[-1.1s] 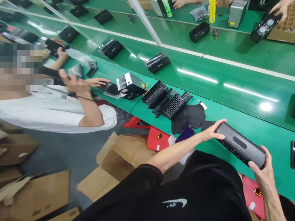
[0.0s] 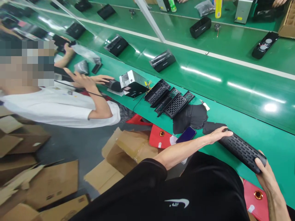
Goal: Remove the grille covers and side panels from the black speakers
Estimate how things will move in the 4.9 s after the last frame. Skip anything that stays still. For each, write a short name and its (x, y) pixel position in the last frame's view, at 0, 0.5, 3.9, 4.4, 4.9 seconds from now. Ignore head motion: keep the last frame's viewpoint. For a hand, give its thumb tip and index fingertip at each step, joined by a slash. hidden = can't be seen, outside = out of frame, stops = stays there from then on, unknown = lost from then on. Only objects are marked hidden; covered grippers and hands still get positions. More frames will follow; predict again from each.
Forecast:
black speaker with perforated grille: (242, 150) (244, 147) (284, 102) stops
black perforated grille cover: (176, 106) (176, 106) (216, 126) (256, 135) (256, 135)
left hand: (233, 134)/(229, 128) (236, 130)/(232, 122) (204, 133)/(208, 132) (206, 131)/(209, 131) (206, 129)/(208, 130)
right hand: (257, 157)/(257, 150) (256, 153)/(253, 149) (235, 133)/(231, 135) (257, 139)/(261, 142) (212, 131)/(213, 135)

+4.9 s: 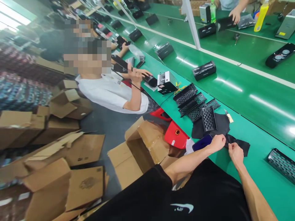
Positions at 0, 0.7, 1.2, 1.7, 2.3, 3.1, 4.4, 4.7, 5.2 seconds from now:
black perforated grille cover: (282, 165) (282, 165) (282, 165) (280, 165) (287, 169) (280, 179) (283, 169) (281, 165) (289, 160)
black mesh fabric sheet: (238, 145) (286, 180) (282, 173) (282, 166) (290, 170) (282, 179) (283, 169) (281, 165) (288, 160)
left hand: (224, 140)/(226, 142) (248, 146)/(244, 143) (270, 170)/(272, 168) (268, 155)/(267, 150) (274, 152)/(267, 149) (255, 160)/(260, 152) (252, 152)/(259, 149) (255, 149)/(262, 147) (261, 144)/(265, 142)
right hand: (230, 144)/(231, 148) outside (285, 178)/(282, 171) (287, 169)/(287, 174) outside (290, 184)/(291, 185) (285, 178)/(287, 181) (285, 173)/(285, 176) (293, 170)/(292, 170)

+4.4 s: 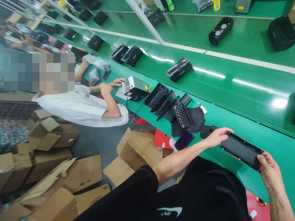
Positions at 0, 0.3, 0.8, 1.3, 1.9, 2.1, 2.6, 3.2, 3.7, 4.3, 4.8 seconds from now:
black perforated grille cover: (242, 151) (246, 145) (255, 139) (251, 139) stops
black perforated grille cover: (182, 114) (182, 114) (182, 114) (182, 114) (182, 122) (192, 144) (184, 157) (184, 157) (184, 157) (198, 149) (177, 163)
black mesh fabric sheet: (242, 151) (246, 145) (255, 139) (251, 139) stops
black mesh fabric sheet: (207, 131) (207, 131) (207, 131) (210, 132) (213, 133) (222, 136) (231, 144) (241, 153) (220, 151) (219, 142) (220, 146)
left hand: (227, 138)/(234, 133) (233, 134)/(239, 130) (240, 127)/(244, 124) (216, 131)/(217, 131) (185, 123)/(185, 126) (198, 137)/(197, 139) (230, 142)/(229, 136) (196, 114)/(197, 115) (221, 148)/(221, 147) (214, 141)/(212, 142) (211, 138)/(211, 134)
right hand: (257, 154)/(261, 155) (260, 148)/(262, 150) (269, 143)/(270, 143) (229, 143)/(232, 144) (213, 132)/(215, 134) (228, 137)/(231, 138) (233, 145)/(236, 144) (255, 153)/(256, 153) (227, 144)/(228, 145) (226, 132)/(228, 128) (235, 151)/(241, 152)

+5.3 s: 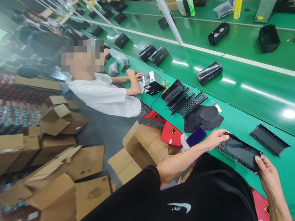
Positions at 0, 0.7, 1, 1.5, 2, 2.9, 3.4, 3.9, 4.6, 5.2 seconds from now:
black perforated grille cover: (240, 152) (245, 156) (247, 156) (250, 156) (249, 156) (249, 152) (249, 152) (249, 152) (247, 152) (249, 155)
black mesh fabric sheet: (240, 152) (243, 154) (245, 155) (247, 155) (248, 156) (248, 153) (248, 152) (248, 152) (247, 153) (249, 155)
left hand: (229, 140)/(230, 135) (230, 143)/(233, 137) (231, 144)/(235, 137) (231, 146)/(237, 134) (231, 148)/(238, 133) (229, 147)/(236, 132) (229, 146)/(237, 131) (230, 146)/(237, 132) (231, 145)/(235, 139) (235, 145)/(238, 139)
right hand: (255, 157)/(256, 159) (259, 158)/(259, 162) (260, 159)/(261, 163) (262, 158)/(263, 162) (264, 158)/(263, 161) (264, 161)/(265, 161) (264, 164)/(265, 160) (264, 163)/(263, 160) (260, 163)/(261, 162) (260, 163)/(262, 164)

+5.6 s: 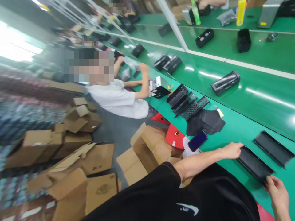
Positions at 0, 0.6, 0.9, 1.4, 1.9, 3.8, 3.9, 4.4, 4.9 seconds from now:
black perforated grille cover: (201, 103) (201, 103) (201, 103) (201, 103) (201, 103) (224, 107) (238, 121) (235, 126) (238, 134)
black mesh fabric sheet: (212, 121) (212, 121) (210, 121) (214, 119) (220, 124) hidden (273, 158) (241, 141) (237, 134)
left hand: (240, 153)/(244, 148) (220, 135)/(222, 135) (205, 126)/(207, 127) (215, 121)/(217, 123) (211, 122)/(212, 125) (223, 116)/(224, 116) (234, 129)/(234, 130) (239, 140)/(246, 136) (234, 126)/(234, 126)
right hand: (266, 177)/(270, 179) (234, 139)/(236, 144) (212, 121)/(215, 124) (220, 122)/(222, 126) (232, 124)/(234, 128) unknown

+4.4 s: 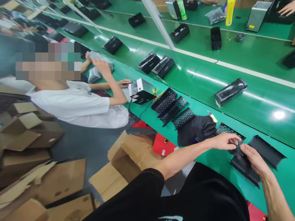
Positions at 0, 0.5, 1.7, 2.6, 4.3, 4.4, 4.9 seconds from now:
black perforated grille cover: (230, 133) (233, 139) (235, 159) (241, 168) (254, 178) (255, 179) (258, 186)
black mesh fabric sheet: (239, 151) (233, 141) (235, 159) (241, 167) (254, 178) (254, 178) (258, 185)
left hand: (235, 147)/(241, 141) (229, 131)/(228, 130) (227, 144)/(226, 140) (228, 154)/(232, 146) (254, 164)/(250, 151) (255, 165)/(250, 152) (258, 172)/(254, 157)
right hand: (241, 147)/(241, 152) (239, 140)/(241, 142) (252, 164)/(255, 164) (258, 173)/(261, 170) (273, 207)/(254, 194) (274, 209)/(255, 196) outside/(258, 204)

